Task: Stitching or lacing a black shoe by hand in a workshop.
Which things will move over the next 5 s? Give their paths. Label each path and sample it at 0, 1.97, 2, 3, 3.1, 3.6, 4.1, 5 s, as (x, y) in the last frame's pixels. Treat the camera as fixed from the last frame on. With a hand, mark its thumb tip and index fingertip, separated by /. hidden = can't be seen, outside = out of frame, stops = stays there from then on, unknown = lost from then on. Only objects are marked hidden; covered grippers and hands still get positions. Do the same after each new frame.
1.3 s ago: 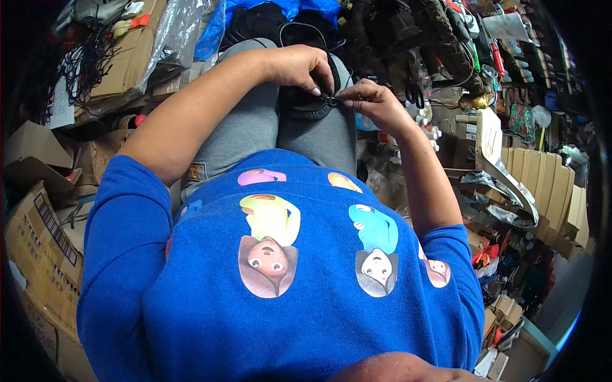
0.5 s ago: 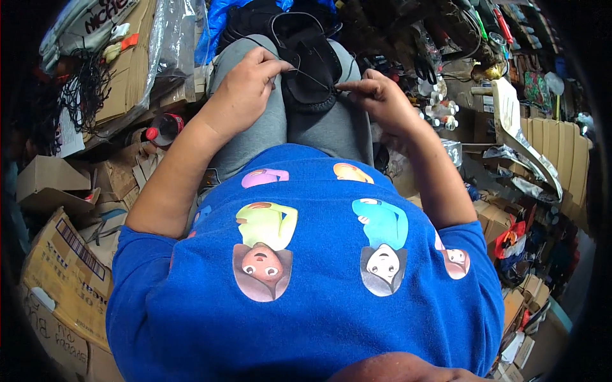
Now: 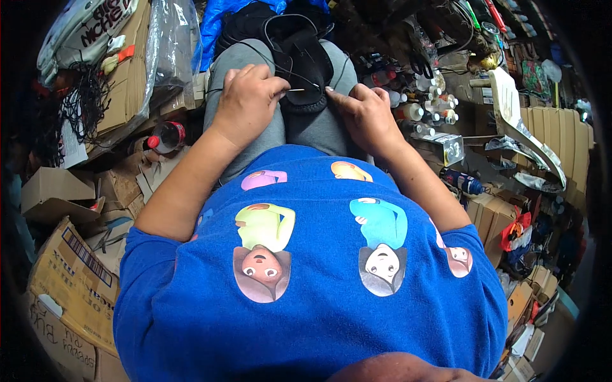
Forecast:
black stitching thread: (300, 76) (234, 84) (234, 83) (343, 73) (333, 81) (339, 77) (312, 84) (333, 86)
metal sewing needle: (295, 90) (316, 87) (316, 86) hidden hidden hidden hidden hidden
left hand: (280, 91)/(287, 83) (311, 92)/(310, 83) (311, 93)/(311, 83) (305, 87)/(312, 86) (304, 85)/(311, 84) (193, 84)/(195, 83) (119, 103)/(118, 96) (317, 80)/(318, 73)
right hand: (347, 109)/(330, 93) (331, 90)/(329, 84) (330, 90)/(329, 85) (362, 70)/(364, 63) (347, 81)/(346, 78) (418, 67)/(412, 70) (417, 114)/(414, 110) (342, 86)/(338, 78)

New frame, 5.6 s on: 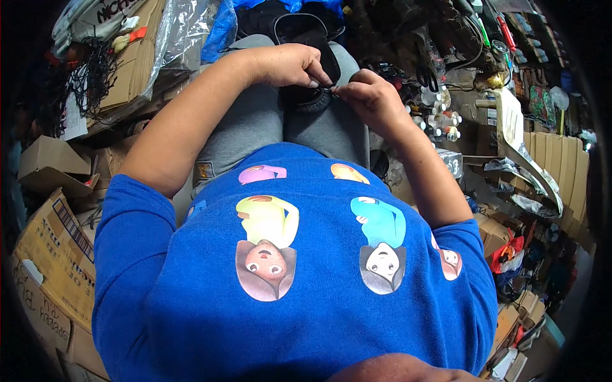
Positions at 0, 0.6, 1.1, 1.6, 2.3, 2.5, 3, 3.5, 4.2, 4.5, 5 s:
black moccasin shoe upper: (309, 74) (311, 70) (302, 70) (302, 70) (306, 62) (305, 62) (319, 60) (313, 61) (309, 66) stops
black stitching thread: (330, 91) (323, 92) (327, 85) (321, 83) (292, 89) (285, 89) (290, 89) (239, 65) (332, 92) (327, 92) (324, 89)
left hand: (313, 87)/(328, 85) (310, 83)/(313, 63) (256, 19)/(265, 29) (211, 32)/(210, 56) (298, 32)/(264, 28) (284, 34)/(263, 28) (283, 37)/(277, 26) (304, 112)/(312, 94) (304, 76)/(328, 74) (305, 79)/(321, 74) (310, 82)/(323, 75)
right hand: (348, 99)/(337, 92) (335, 97)/(332, 87) (391, 102)/(385, 95) (409, 119)/(416, 127) (326, 74)/(331, 53) (319, 86)/(324, 75) (330, 87)/(343, 101) (334, 84)/(355, 86) (355, 96)/(347, 88) (351, 92)/(343, 86) (346, 89)/(339, 82)

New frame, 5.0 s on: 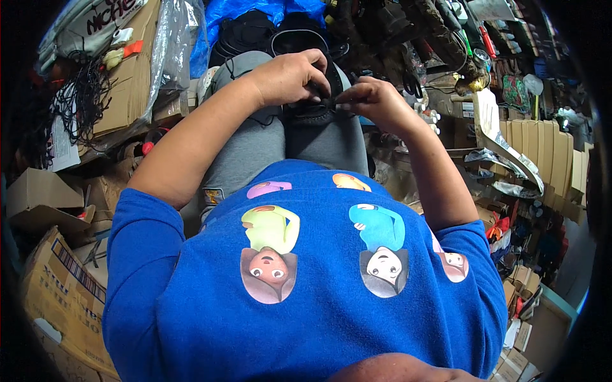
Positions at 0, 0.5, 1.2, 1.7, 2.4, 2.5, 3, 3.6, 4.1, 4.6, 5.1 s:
black moccasin shoe upper: (309, 86) (319, 88) (320, 87) stops
metal sewing needle: hidden (340, 106) (309, 112) (323, 107) (321, 106) (322, 108) (319, 108) (320, 107) (325, 108) (322, 107) (342, 102)
left hand: (313, 100)/(325, 93) (325, 104)/(336, 98) (289, 113)/(302, 104) (300, 106)/(316, 102) (307, 104)/(316, 101) (306, 108)/(317, 105) (295, 109)/(309, 106) (295, 106)/(311, 104) (305, 114)/(312, 105) (313, 111)/(312, 101) (306, 106)/(306, 101)
right hand: (348, 106)/(341, 99) (357, 119)/(346, 109) (351, 123)/(339, 108) (358, 112)/(338, 104) (346, 114)/(332, 107) (345, 116)/(332, 108) (343, 119)/(332, 107) (343, 117)/(333, 106) (348, 120)/(339, 105) (337, 113)/(332, 103) (349, 105)/(353, 106)

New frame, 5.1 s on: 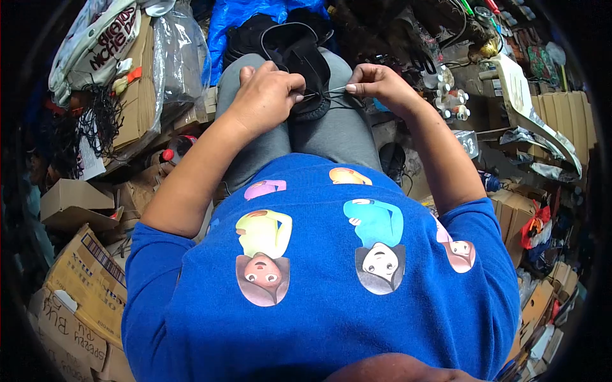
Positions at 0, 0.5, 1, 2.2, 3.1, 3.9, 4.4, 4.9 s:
black stitching thread: (334, 100) (350, 100) (320, 94) (290, 96) (294, 96) (324, 93) (320, 100) (319, 96)
metal sewing needle: (338, 89) hidden hidden hidden hidden (321, 90) hidden hidden
left hand: (299, 97)/(298, 93) (310, 98)/(312, 96) (273, 102)/(283, 99) (198, 114)/(198, 112) (182, 104)/(180, 80) (313, 90)/(321, 85) (306, 98)/(321, 92) (304, 92)/(298, 69)
right hand: (346, 90)/(351, 90) (371, 63)/(374, 55) (356, 90)/(351, 90) (320, 81)/(317, 75) (412, 118)/(403, 108) (343, 96)/(333, 88) (341, 96)/(330, 96) (328, 95)/(331, 89)

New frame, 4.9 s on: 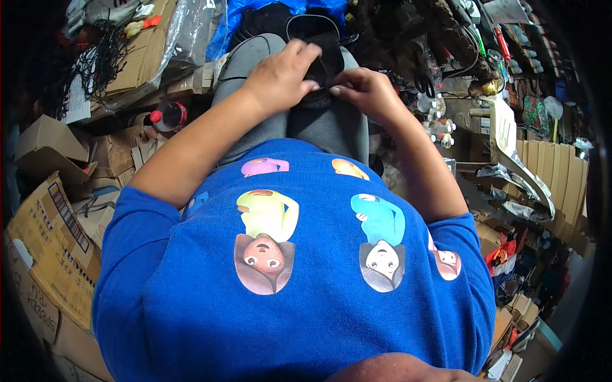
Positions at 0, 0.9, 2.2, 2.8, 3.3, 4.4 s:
black moccasin shoe upper: (318, 67) (315, 64) (314, 55) (316, 65) stops
black stitching thread: (325, 90) (322, 80) (280, 82) (310, 88) (346, 97) (338, 93)
left hand: (312, 82)/(314, 59) (205, 19)/(213, 34) (273, 28)/(272, 20) (333, 66)/(340, 57) (335, 79)/(330, 70) (323, 73)/(337, 76)
right hand: (335, 91)/(337, 86) (429, 121)/(409, 113) (319, 86)/(333, 96) (331, 81)/(350, 71) (365, 110)/(377, 121) (361, 90)/(353, 82)

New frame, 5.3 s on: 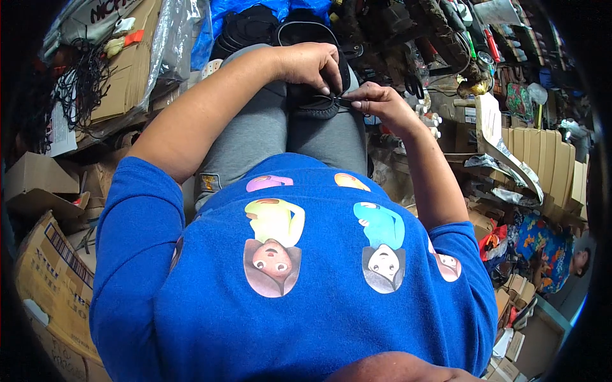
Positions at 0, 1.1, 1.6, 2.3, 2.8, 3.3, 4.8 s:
black stitching thread: (333, 101) (323, 102) (323, 101) (323, 98) (328, 99) (342, 104) (321, 98)
metal sewing needle: (338, 97) (315, 96) (317, 96) (327, 99) (333, 94) (365, 107) (362, 116)
left hand: (321, 94)/(337, 90) (290, 96)/(307, 92) (297, 94)/(310, 91) (307, 99)/(308, 89) (306, 93)/(305, 88) (309, 93)/(311, 89) (236, 106)/(240, 96)
right hand: (353, 108)/(344, 99) (357, 105)/(334, 95) (343, 107)/(330, 97) (336, 103)/(330, 93) (338, 95)/(341, 95) (368, 114)/(366, 113) (370, 124)/(367, 115)

